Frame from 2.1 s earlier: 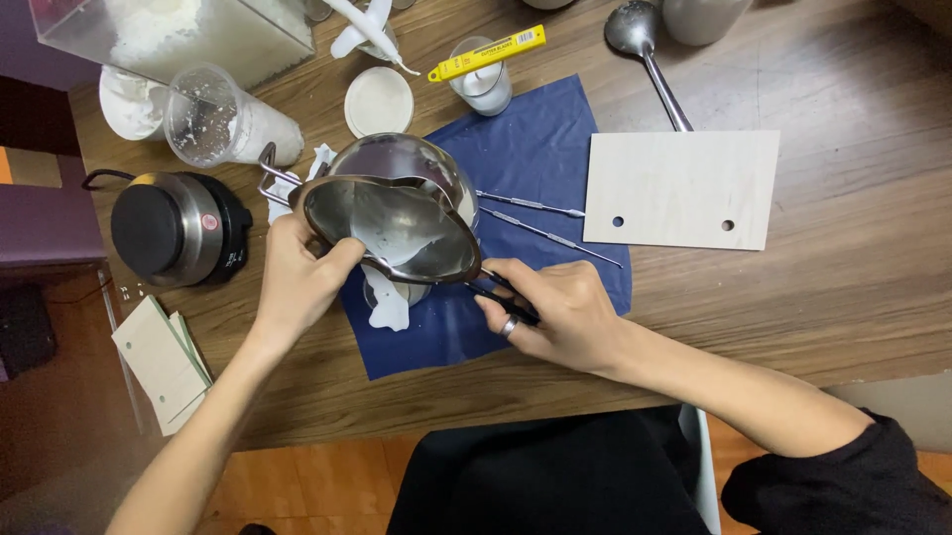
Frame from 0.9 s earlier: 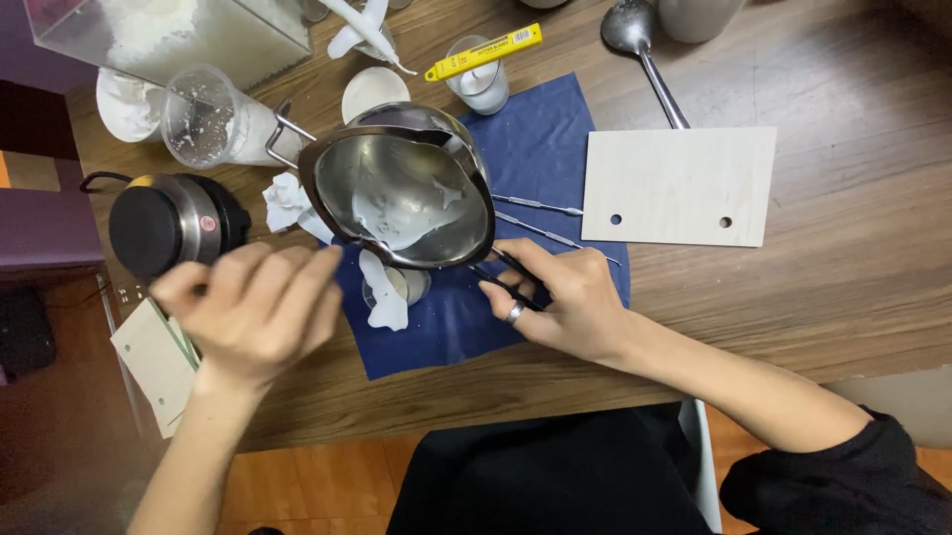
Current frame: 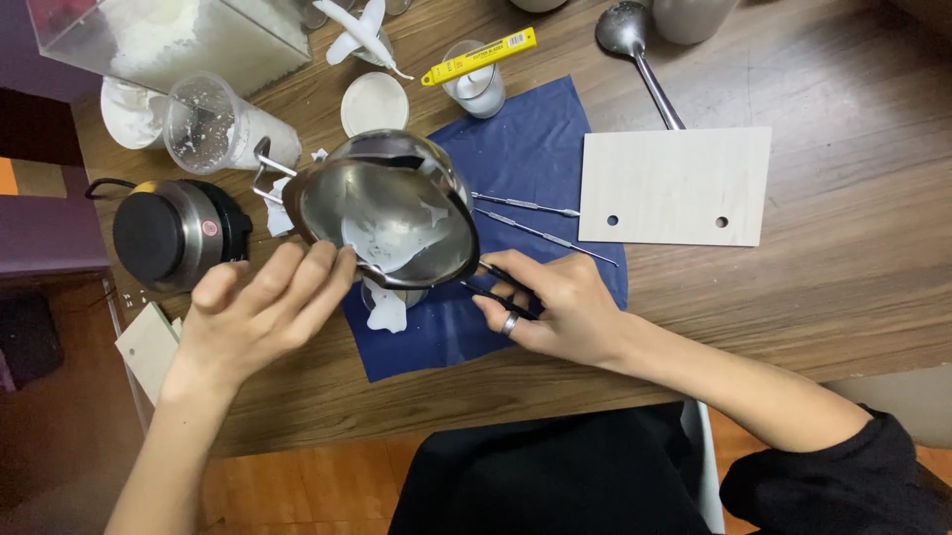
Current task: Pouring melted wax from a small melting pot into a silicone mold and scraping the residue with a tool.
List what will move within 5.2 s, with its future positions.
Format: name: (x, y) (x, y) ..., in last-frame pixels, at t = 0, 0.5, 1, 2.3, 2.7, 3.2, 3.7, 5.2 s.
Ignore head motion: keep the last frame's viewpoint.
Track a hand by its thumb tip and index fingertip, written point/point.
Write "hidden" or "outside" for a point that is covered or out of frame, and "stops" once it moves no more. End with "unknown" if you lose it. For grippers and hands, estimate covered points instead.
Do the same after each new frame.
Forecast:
steel melting pot with black handle: (382, 211) (379, 221) (387, 215) (378, 233) (383, 228) (380, 237) (387, 221) (383, 221)
left hand: (322, 249)/(335, 266) (323, 252)/(338, 274) (328, 255)/(339, 250) (331, 286)/(342, 271) (316, 268)/(354, 254) (315, 274)/(343, 265) (317, 269)/(355, 244) (352, 267)/(360, 280)
right hand: (488, 297)/(480, 275) (487, 301)/(476, 276) (481, 301)/(482, 268) (481, 313)/(476, 273) (480, 309)/(479, 270) (480, 318)/(476, 280) (484, 307)/(483, 265) (490, 298)/(476, 266)

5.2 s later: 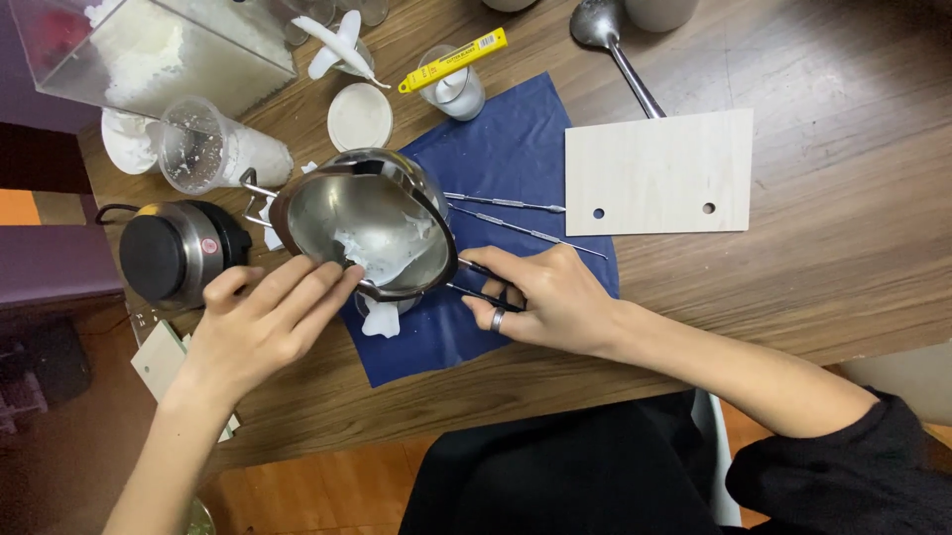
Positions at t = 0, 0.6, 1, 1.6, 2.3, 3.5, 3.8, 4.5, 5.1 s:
steel melting pot with black handle: (364, 226) (361, 234) (361, 239) (359, 231) (357, 234) (361, 206) (357, 213) (358, 205) (353, 216)
left hand: (335, 273)/(345, 285) (343, 290)/(346, 305) (340, 298)/(361, 306) (356, 298)/(369, 302) (359, 298)/(366, 299) (365, 262)/(361, 284) (362, 272)/(360, 267) (365, 258)/(371, 261) (376, 268)/(373, 264)

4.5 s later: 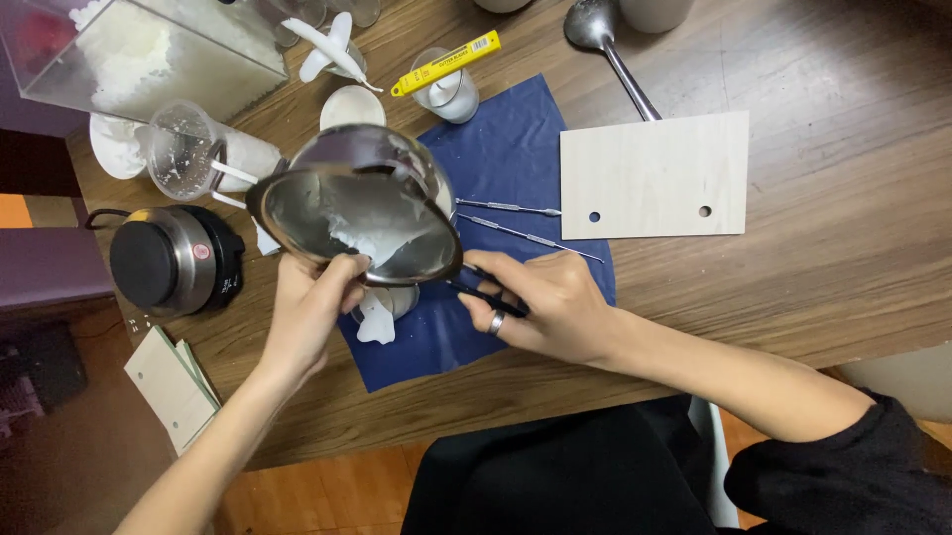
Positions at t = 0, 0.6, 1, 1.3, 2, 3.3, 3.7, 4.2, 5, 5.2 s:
steel melting pot with black handle: (357, 211) (352, 222) (353, 217) (353, 218) (369, 196) (356, 229) (358, 228) (360, 238) (366, 229) (367, 228)
left hand: (364, 263)/(370, 266) (375, 273)/(372, 269) (376, 266)/(376, 268) (375, 265)/(377, 271) (343, 291)/(356, 276) (373, 282)/(354, 294) (383, 286)/(362, 287) (342, 285)/(337, 290) (322, 270)/(330, 277) (332, 262)/(334, 272)

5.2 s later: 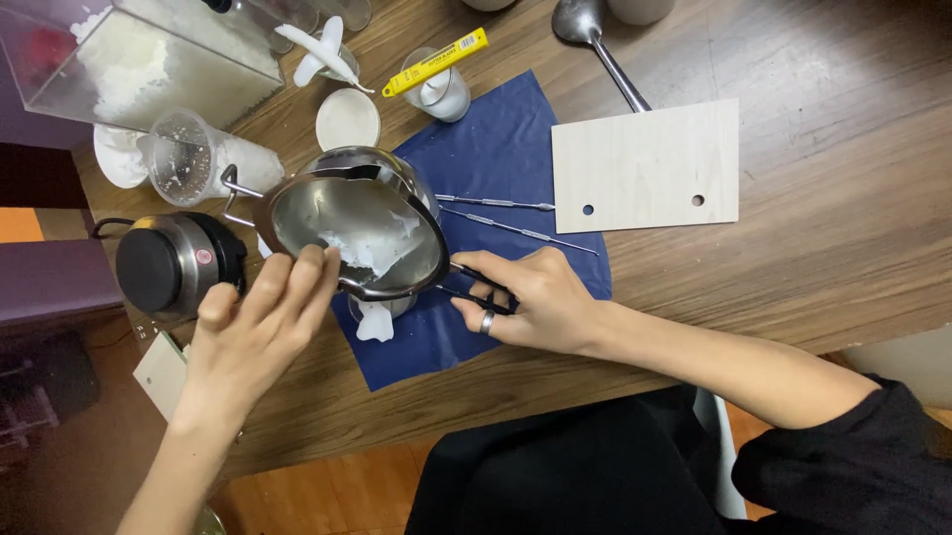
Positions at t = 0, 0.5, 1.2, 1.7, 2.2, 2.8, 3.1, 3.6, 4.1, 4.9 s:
steel melting pot with black handle: (353, 226) (356, 226) (354, 236) (351, 231) (351, 245) (354, 233) stops
left hand: (318, 260)/(320, 270) (325, 265)/(329, 270) (332, 270)/(339, 283) (325, 279)/(333, 294) (335, 289)/(342, 295) (313, 244)/(321, 254) (332, 304)/(344, 280) (335, 289)/(332, 293) (327, 292)/(341, 274) (316, 292)/(342, 274)

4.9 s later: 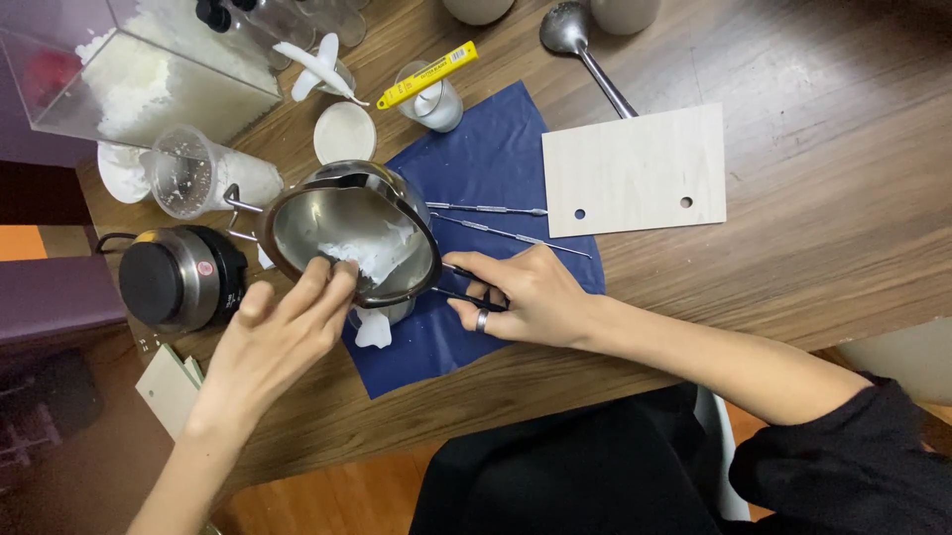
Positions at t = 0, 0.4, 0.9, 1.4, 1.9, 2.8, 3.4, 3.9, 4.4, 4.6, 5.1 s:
left hand: (316, 295)/(342, 277) (349, 285)/(344, 296) (361, 295)/(356, 292) (328, 280)/(329, 281) (330, 268)/(336, 266) (351, 291)/(351, 280) (373, 303)/(355, 315) (374, 307)/(356, 300) (374, 301)/(366, 299) (375, 301)/(366, 302) (366, 299)/(363, 285)

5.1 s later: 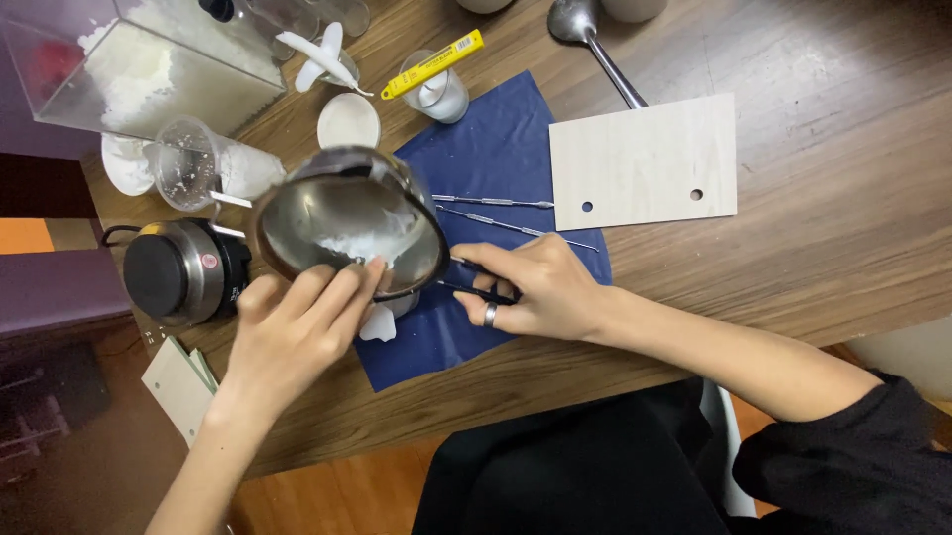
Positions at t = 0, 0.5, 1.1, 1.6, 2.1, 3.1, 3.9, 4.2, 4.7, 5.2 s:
steel melting pot with black handle: (350, 226) (356, 220) (361, 191) (364, 200) (375, 197) (368, 210) (229, 192) (137, 235) (87, 311) (92, 297)
left hand: (370, 292)/(367, 277) (378, 286)/(364, 279) (354, 271)/(348, 257) (358, 277)/(336, 277) (347, 244)/(322, 260) (328, 215)/(320, 215) (276, 266)/(338, 260) (189, 306)/(226, 315) (127, 362)/(160, 337) (130, 344)/(172, 337)
right hand: (467, 292)/(451, 258) (469, 291)/(456, 254) (461, 286)/(456, 240) (463, 289)/(455, 244) (462, 284)/(458, 249) (459, 296)/(452, 256) (329, 394)/(301, 287) (414, 270)/(402, 251) (419, 320)/(400, 259) (402, 331)/(376, 273)

